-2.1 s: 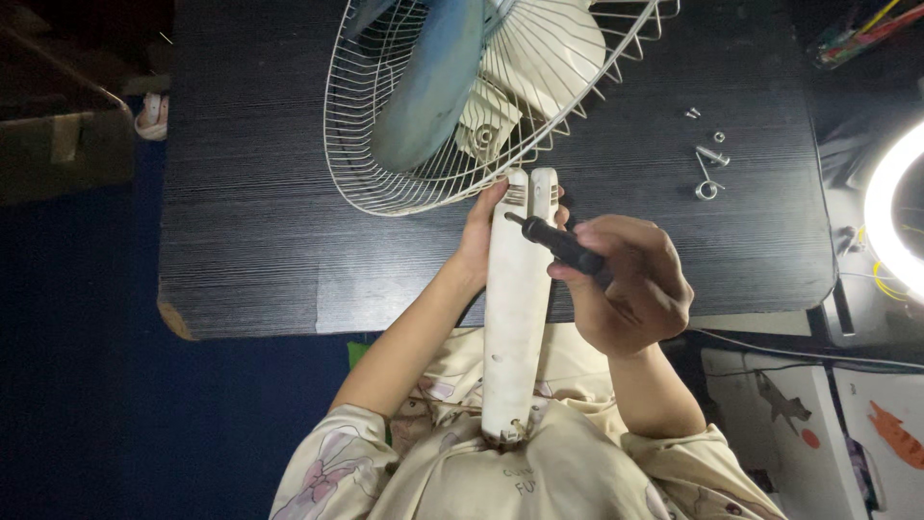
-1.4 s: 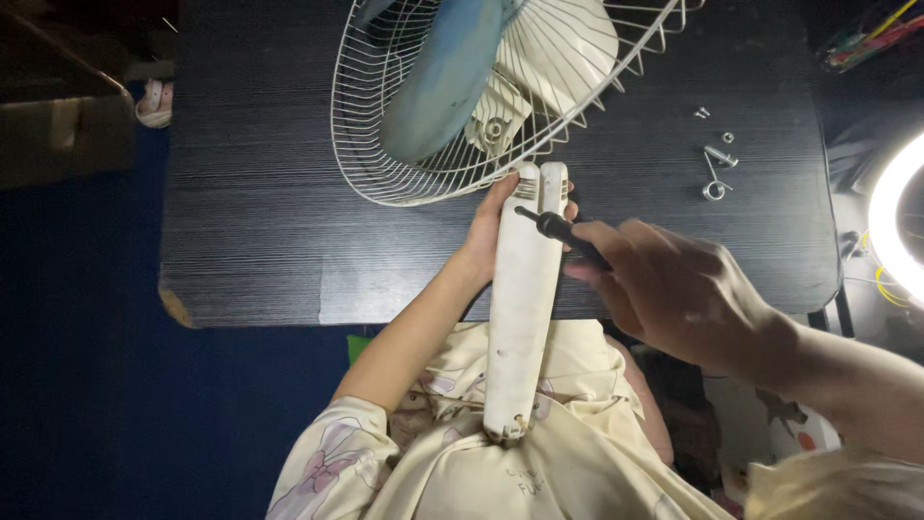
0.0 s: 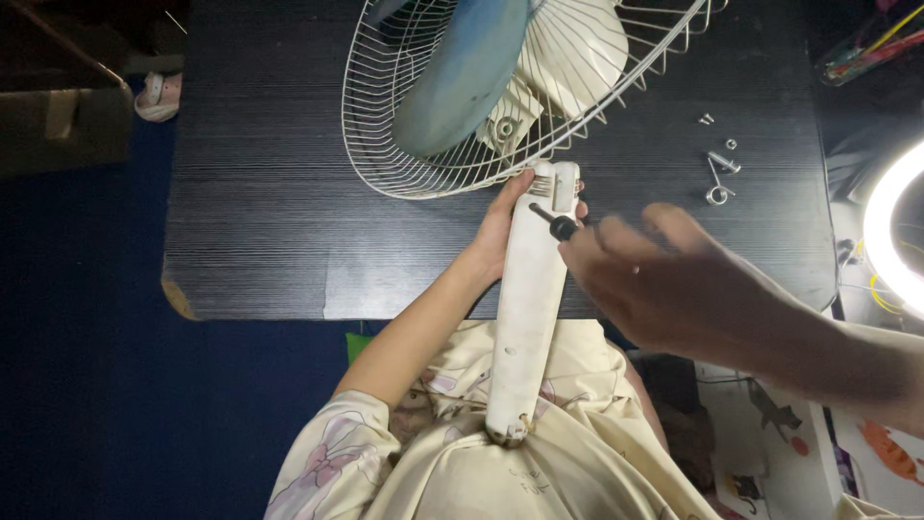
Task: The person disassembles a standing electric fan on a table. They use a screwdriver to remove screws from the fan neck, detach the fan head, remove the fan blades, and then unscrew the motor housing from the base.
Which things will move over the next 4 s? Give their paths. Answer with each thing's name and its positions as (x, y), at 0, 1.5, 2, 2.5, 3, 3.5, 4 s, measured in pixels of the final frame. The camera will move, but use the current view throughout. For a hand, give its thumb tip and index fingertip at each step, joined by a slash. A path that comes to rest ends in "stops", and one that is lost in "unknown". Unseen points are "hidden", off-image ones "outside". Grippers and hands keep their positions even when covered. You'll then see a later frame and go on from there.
black-handled screwdriver: (562, 227) (580, 220) (733, 244) hidden hidden hidden (638, 399)
white fan neck with blue button panel: (531, 298) (534, 298) (533, 298) (562, 259) (579, 288) (600, 300) (518, 241)
small silver screw: hidden hidden hidden hidden hidden (503, 210) (538, 274)
left hand: (525, 166)/(578, 183) (526, 167)/(575, 181) (512, 174)/(578, 184) (559, 120)/(569, 132) (475, 125)/(568, 122) (474, 170)/(525, 182) (547, 221)/(596, 228)
right hand: (611, 279)/(571, 239) (605, 262)/(595, 207) (727, 239)/(717, 225) (542, 345)/(602, 267) (606, 334)/(587, 290) (634, 343)/(604, 286) (519, 361)/(566, 294)

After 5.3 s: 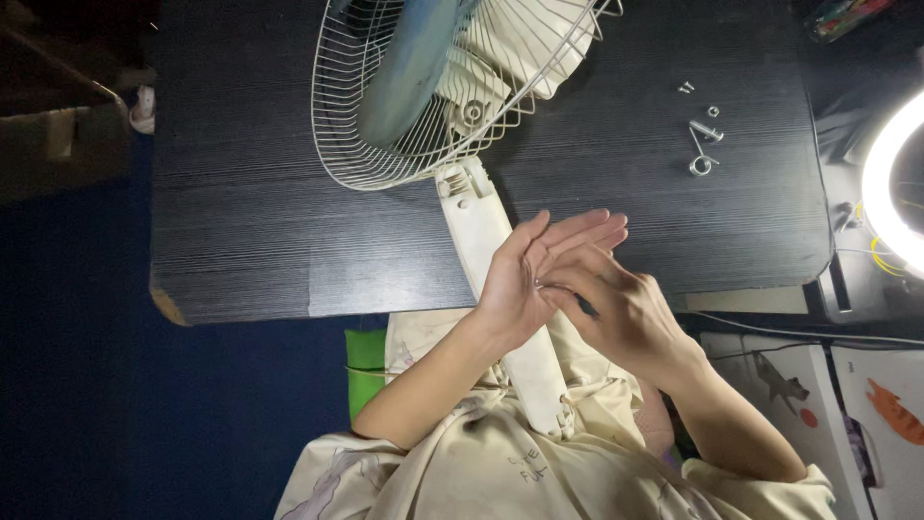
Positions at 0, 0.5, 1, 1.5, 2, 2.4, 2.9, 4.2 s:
black-handled screwdriver: hidden (662, 293) (809, 153) (718, 199) (614, 253) (622, 287) (660, 309) (684, 306)
white fan neck with blue button panel: (498, 296) (498, 296) (498, 296) (498, 296) (505, 300) (445, 292) (365, 254) (267, 195)
small silver screw: (539, 285) (594, 220) (645, 161) (692, 106) stops
left hand: (543, 211)/(608, 213) (529, 213)/(584, 214) (547, 221)/(599, 221) (513, 281)/(525, 279) (519, 291)/(459, 238) (469, 269)/(439, 204) (385, 240)/(396, 189) (354, 203)/(306, 157)
right hand: (551, 297)/(554, 283) (544, 305)/(558, 278) (692, 107)/(705, 106) (713, 95)/(721, 93) (582, 247)/(593, 232) (590, 278)/(595, 267) (629, 292)/(633, 282) (661, 289)/(671, 263)

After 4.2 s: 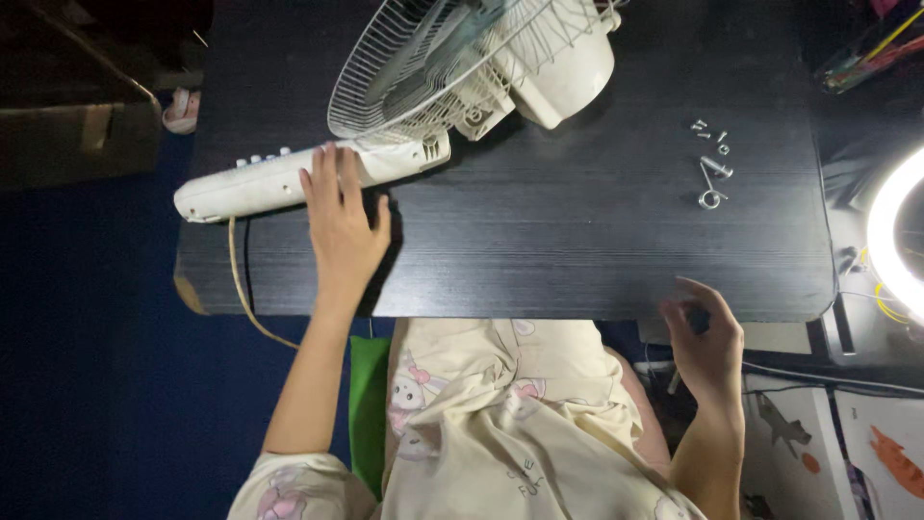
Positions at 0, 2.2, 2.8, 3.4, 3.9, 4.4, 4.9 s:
black-handled screwdriver: (692, 322) (691, 324) (743, 315) (782, 246) (755, 212) (743, 216) (738, 227)
white fan neck with blue button panel: (310, 176) (265, 212) stops
fan head with white wire guard: (498, 58) hidden (553, 125) (531, 171) (515, 202) (526, 214) (520, 212)
blue three-blade fan propeller: (450, 43) hidden (580, 72) (561, 127) (540, 158) (551, 150) (545, 158)
blue blade cap nut: hidden hidden (598, 37) (580, 100) (555, 138) (577, 133) (563, 137)
right hand: (670, 305)/(680, 280) (674, 321)/(695, 286) (742, 303)/(778, 274) (750, 255)/(794, 229) (732, 218)/(768, 199) (752, 214)/(768, 198) (844, 201)/(898, 177)

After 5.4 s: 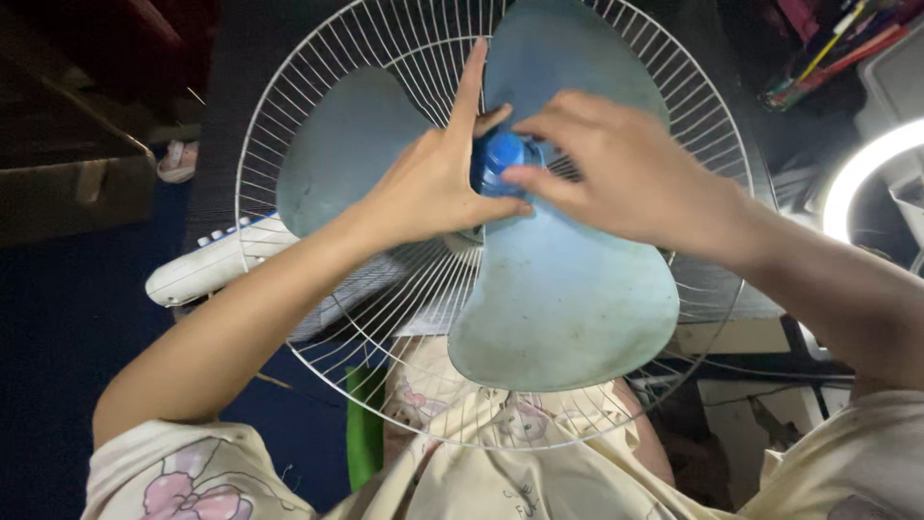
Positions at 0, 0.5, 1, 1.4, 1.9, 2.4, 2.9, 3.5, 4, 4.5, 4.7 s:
left hand: (519, 210)/(470, 40) (512, 206)/(468, 37) (519, 204)/(466, 30) (518, 207)/(462, 28) (523, 226)/(457, 36) (529, 222)/(447, 45) (533, 226)/(464, 46) (533, 227)/(473, 53) (534, 227)/(476, 58) (534, 227)/(479, 62) (538, 220)/(479, 59)
right hand: (518, 185)/(523, 134) (501, 183)/(492, 137) (516, 181)/(494, 134) (511, 185)/(502, 142) (491, 177)/(504, 148) (497, 162)/(564, 140) (529, 135)/(528, 88) (524, 157)/(519, 91) (514, 170)/(515, 104) (503, 170)/(512, 91) (496, 194)/(504, 124)

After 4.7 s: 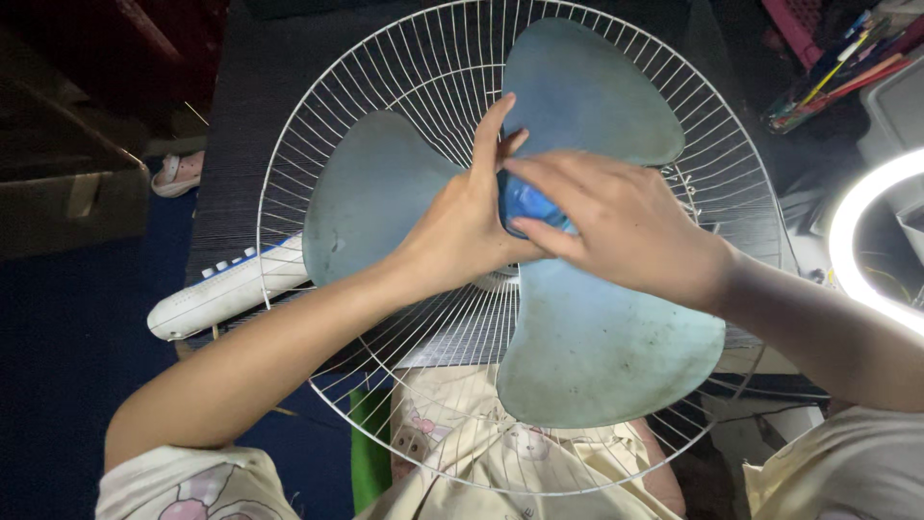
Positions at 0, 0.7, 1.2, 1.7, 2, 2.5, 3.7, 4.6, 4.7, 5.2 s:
blue blade cap nut: (534, 198) (596, 153) (726, 70) (659, 80) (672, 83) stops
left hand: (556, 247)/(505, 91) (551, 258)/(534, 148) (529, 237)/(513, 134) (508, 206)/(494, 179) (521, 200)/(504, 184) (534, 202)/(492, 214) (530, 192)/(495, 199) (533, 193)/(499, 199) (534, 191)/(501, 195) (541, 185)/(501, 197)
right hand: (519, 223)/(530, 155) (593, 173)/(596, 130) (723, 87)/(737, 69) (677, 86)/(677, 67) (799, 43)/(808, 18) (574, 206)/(590, 203) (552, 197)/(563, 180) (555, 190)/(561, 179) (555, 193)/(562, 179) (560, 189)/(567, 165)

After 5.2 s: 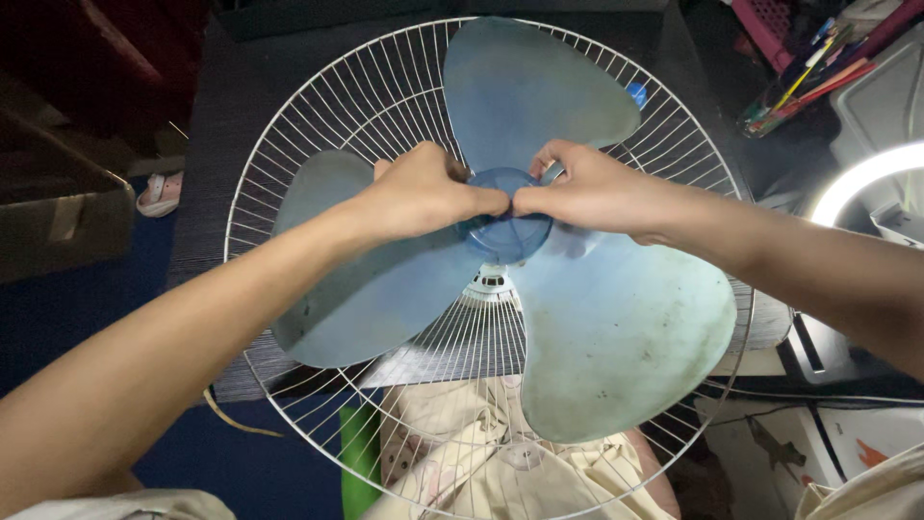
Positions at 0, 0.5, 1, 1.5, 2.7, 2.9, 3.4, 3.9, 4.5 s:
fan head with white wire guard: (491, 270) (491, 270) (491, 270) (491, 270) (478, 220) (480, 219) (484, 221) (485, 224) (487, 231)
blue three-blade fan propeller: (507, 215) (510, 214) (509, 216) (641, 41) (538, 86) (527, 95) (516, 98) (521, 91) (526, 87)
right hand: (521, 209)/(530, 183) (529, 203)/(533, 181) (526, 199)/(533, 179) (636, 28)/outside (554, 102)/(559, 80) (545, 113)/(548, 93) (526, 137)/(536, 98) (527, 189)/(515, 139) (563, 175)/(560, 127)

